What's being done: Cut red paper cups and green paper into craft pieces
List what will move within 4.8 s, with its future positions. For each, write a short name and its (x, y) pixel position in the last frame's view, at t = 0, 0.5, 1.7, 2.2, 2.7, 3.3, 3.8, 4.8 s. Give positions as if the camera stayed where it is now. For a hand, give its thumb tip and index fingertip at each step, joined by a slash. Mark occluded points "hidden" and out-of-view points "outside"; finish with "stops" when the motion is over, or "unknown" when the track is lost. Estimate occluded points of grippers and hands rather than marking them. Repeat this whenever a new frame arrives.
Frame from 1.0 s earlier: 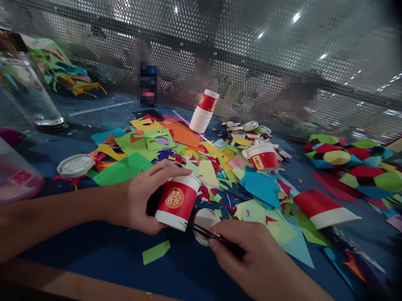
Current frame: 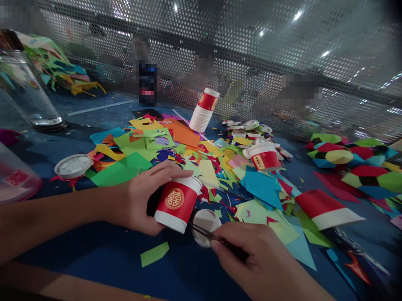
red and white paper cup with gold emblem: (178, 202) (177, 202) (178, 200) (178, 199) (177, 199) (177, 197) (176, 180) (180, 191)
small black thread snips: (218, 239) (215, 238) (215, 233) (215, 231) (214, 228) (213, 224) (212, 211) (216, 225)
left hand: (168, 215)/(194, 174) (169, 216)/(193, 175) (165, 215)/(187, 174) (167, 213)/(187, 174) (169, 215)/(187, 173) (172, 216)/(186, 170) (172, 176)/(179, 152) (175, 210)/(183, 169)
right hand: (217, 240)/(226, 262) (215, 240)/(227, 263) (214, 235)/(229, 257) (215, 233)/(225, 254) (212, 231)/(228, 253) (207, 229)/(218, 250) (203, 219)/(206, 234) (207, 227)/(219, 251)

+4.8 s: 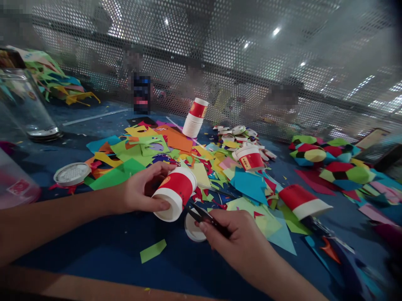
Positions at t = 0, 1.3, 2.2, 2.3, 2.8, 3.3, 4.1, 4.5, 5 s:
red and white paper cup with gold emblem: (175, 191) (177, 194) (178, 195) (179, 196) (180, 207) (181, 206) (180, 212) (178, 204) (174, 197)
small black thread snips: (208, 220) (203, 231) (200, 235) (200, 234) (197, 238) (196, 238) (192, 243) (191, 231) (194, 231)
left hand: (170, 207)/(177, 172) (167, 219)/(177, 167) (165, 227)/(178, 166) (166, 227)/(179, 166) (164, 236)/(183, 176) (167, 238)/(184, 174) (163, 237)/(185, 178) (167, 229)/(185, 173) (165, 226)/(182, 168)
right hand: (200, 223)/(211, 243) (196, 226)/(197, 246) (196, 232)/(180, 251) (196, 235)/(179, 252) (193, 236)/(179, 264) (192, 238)/(180, 261) (183, 239)/(180, 264) (181, 225)/(183, 239) (189, 229)/(182, 247)

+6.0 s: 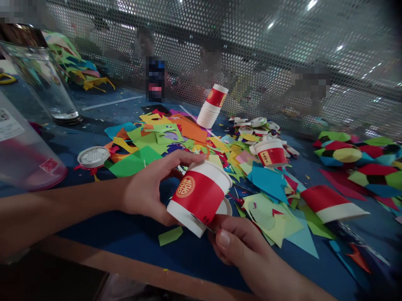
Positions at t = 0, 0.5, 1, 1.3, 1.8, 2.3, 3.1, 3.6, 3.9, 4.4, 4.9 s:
red and white paper cup with gold emblem: (200, 196) (197, 203) (196, 200) (194, 200) (191, 201) (191, 203) (187, 204) (196, 198) (194, 198) stops
small black thread snips: (215, 233) (210, 237) (209, 233) (205, 231) (201, 230) (200, 232) (196, 230) (212, 231) (211, 232) (209, 230) (205, 232)
left hand: (186, 228)/(208, 162) (178, 231)/(209, 170) (180, 226)/(208, 167) (176, 221)/(205, 168) (173, 220)/(211, 173) (173, 227)/(214, 174) (173, 224)/(215, 176) (179, 229)/(204, 155) (179, 227)/(206, 158) (179, 225)/(205, 156) (178, 224)/(201, 155)
right hand: (215, 230)/(226, 257) (212, 233)/(210, 258) (208, 229)/(220, 258) (205, 227)/(221, 258) (199, 224)/(209, 254) (199, 225)/(214, 255) (194, 224)/(209, 256) (212, 229)/(217, 260) (211, 228)/(210, 255) (208, 226)/(210, 252) (202, 229)/(207, 252)

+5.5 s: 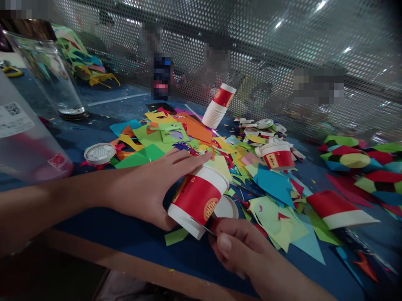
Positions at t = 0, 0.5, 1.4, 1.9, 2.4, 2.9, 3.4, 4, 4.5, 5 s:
red and white paper cup with gold emblem: (199, 200) (194, 206) (203, 197) (202, 199) (201, 201) (198, 204) (195, 205) (194, 205) (228, 175) (233, 179)
small black thread snips: (215, 236) (207, 236) (221, 236) (218, 238) (216, 238) (211, 237) (207, 238) (204, 236) (229, 220) (223, 214)
left hand: (180, 226)/(212, 154) (182, 229)/(216, 162) (184, 224)/(215, 153) (182, 224)/(217, 152) (179, 225)/(219, 154) (175, 228)/(218, 155) (179, 226)/(219, 157) (182, 222)/(223, 157) (204, 221)/(214, 178) (213, 197)/(219, 193)
right hand: (212, 230)/(219, 258) (203, 232)/(217, 260) (223, 232)/(226, 260) (219, 234)/(221, 259) (217, 233)/(218, 255) (214, 233)/(226, 264) (210, 233)/(218, 262) (202, 231)/(217, 261) (229, 214)/(234, 251) (223, 211)/(224, 237)

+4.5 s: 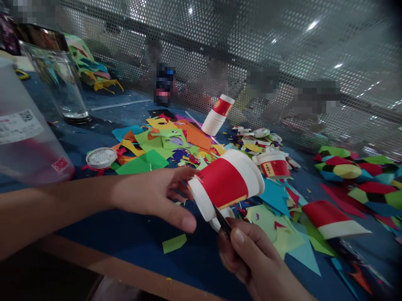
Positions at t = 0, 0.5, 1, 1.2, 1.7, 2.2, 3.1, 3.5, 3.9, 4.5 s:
small black thread snips: (227, 228) (222, 222) (222, 219) (222, 218) (221, 216) (222, 217) (219, 218) stops
left hand: (203, 229)/(213, 186) (212, 205)/(217, 201) (216, 200)/(221, 197) (217, 204)/(222, 194) (215, 208)/(221, 197) (216, 199)/(222, 197) (215, 200)/(223, 196) (216, 204)/(224, 199) (214, 201)/(219, 192) (214, 202)/(220, 195)
right hand: (227, 222)/(231, 259) (222, 219)/(222, 246) (220, 211)/(218, 238) (222, 211)/(216, 235) (220, 212)/(215, 237) (221, 214)/(217, 241) (220, 215)/(211, 230) (222, 217)/(213, 226) (219, 212)/(210, 236) (222, 212)/(215, 238)

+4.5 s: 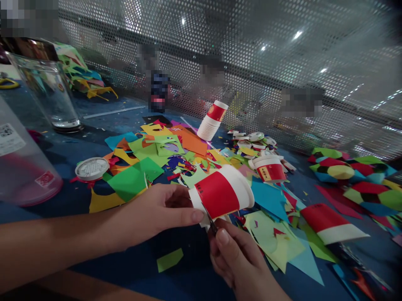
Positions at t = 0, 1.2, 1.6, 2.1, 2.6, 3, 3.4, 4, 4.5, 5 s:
left hand: (210, 214)/(215, 205) (210, 215)/(208, 209) (209, 218)/(213, 208) (210, 214)/(209, 211) (209, 213)/(211, 206) (210, 213)/(210, 211) (211, 211)/(215, 203) (213, 208)/(213, 202) (214, 209)/(212, 204) (206, 205)/(196, 186)
right hand: (218, 225)/(212, 252) (216, 223)/(206, 247) (216, 228)/(208, 236) (218, 226)/(206, 248) (220, 223)/(205, 250) (216, 225)/(209, 236) (217, 226)/(210, 227) (220, 216)/(206, 245) (218, 219)/(207, 246) (215, 219)/(205, 246)

